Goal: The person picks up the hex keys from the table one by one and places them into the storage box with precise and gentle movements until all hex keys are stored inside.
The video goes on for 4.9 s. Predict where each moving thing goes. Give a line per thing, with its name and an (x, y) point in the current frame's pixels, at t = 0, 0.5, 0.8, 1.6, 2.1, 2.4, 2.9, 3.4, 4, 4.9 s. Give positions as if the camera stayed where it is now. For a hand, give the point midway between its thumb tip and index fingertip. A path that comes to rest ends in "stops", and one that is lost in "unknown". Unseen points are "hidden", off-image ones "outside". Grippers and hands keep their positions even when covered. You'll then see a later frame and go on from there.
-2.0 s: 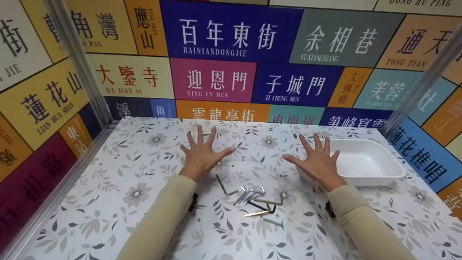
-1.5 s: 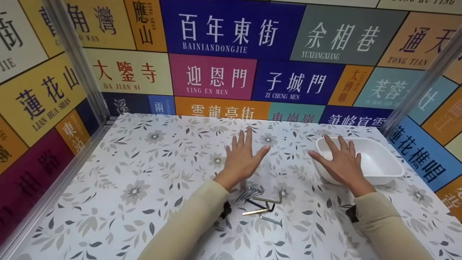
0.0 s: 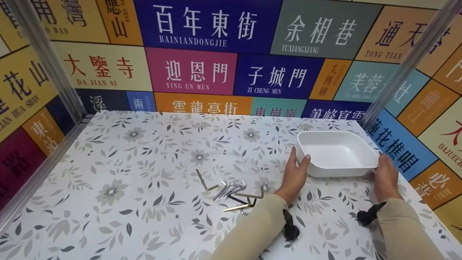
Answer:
white plastic storage box: (337, 153) (337, 154) (334, 154) (320, 154) (310, 153) (297, 152) (285, 152) (267, 152) (254, 150) (240, 148)
left hand: (304, 147) (308, 148) (305, 149) (289, 148) (277, 145) (266, 145) (252, 145) (235, 145) (222, 145) (206, 141)
right hand: (386, 150) (382, 152) (379, 153) (366, 155) (354, 154) (342, 152) (328, 151) (312, 150) (298, 150) (282, 146)

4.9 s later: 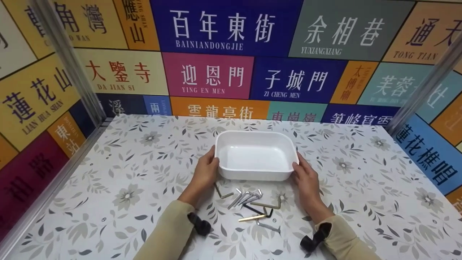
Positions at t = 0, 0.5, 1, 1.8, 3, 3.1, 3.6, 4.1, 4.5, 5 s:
left hand: (221, 147) (217, 145) (216, 148) (216, 151) (211, 173) (211, 174) (221, 183) (221, 186) (221, 186) (222, 191)

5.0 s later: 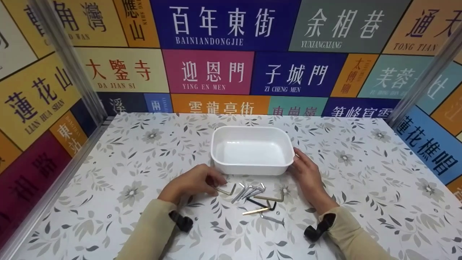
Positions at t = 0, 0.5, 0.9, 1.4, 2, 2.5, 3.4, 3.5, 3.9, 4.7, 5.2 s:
brass-colored hex key: (222, 191) (224, 190) (224, 191) (227, 188) (238, 164) (245, 145) (244, 145) (245, 145) (246, 145) (246, 149) (244, 150)
left hand: (226, 186) (226, 188) (225, 188) (228, 188) (239, 165) (251, 143) (246, 144) (245, 144) (247, 145) (248, 148) (252, 139)

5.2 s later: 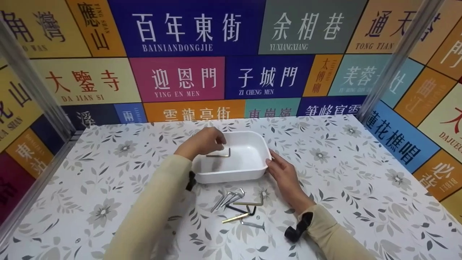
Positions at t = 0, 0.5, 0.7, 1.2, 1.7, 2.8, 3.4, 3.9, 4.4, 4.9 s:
small silver hex key: (219, 201) (219, 201) (219, 201) (219, 201) (219, 201) (219, 201) hidden hidden (223, 195) (226, 194)
left hand: (229, 144) (228, 155) (225, 168) (223, 191) (220, 197) (219, 196) (219, 195) (219, 195) (224, 193) (226, 191)

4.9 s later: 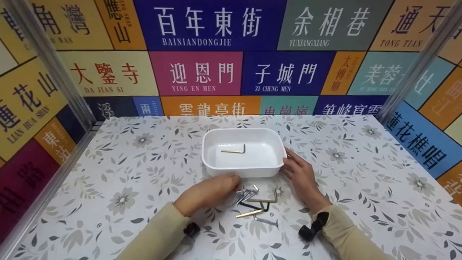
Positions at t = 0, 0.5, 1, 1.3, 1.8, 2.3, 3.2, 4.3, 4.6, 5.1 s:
small silver hex key: (240, 189) (235, 150) (238, 123) (248, 131) (260, 139) (261, 144) (262, 153) stops
left hand: (240, 186) (236, 149) (240, 124) (248, 132) (261, 138) unknown

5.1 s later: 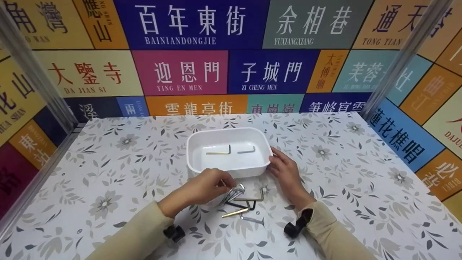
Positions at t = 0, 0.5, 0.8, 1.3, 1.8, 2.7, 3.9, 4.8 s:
small silver hex key: (227, 197) (231, 192) (231, 190) (229, 191) (230, 193) (238, 167) (251, 143) (247, 149)
left hand: (236, 185) (232, 192) (229, 193) (226, 192) (224, 193) (238, 167) (252, 142) (249, 149)

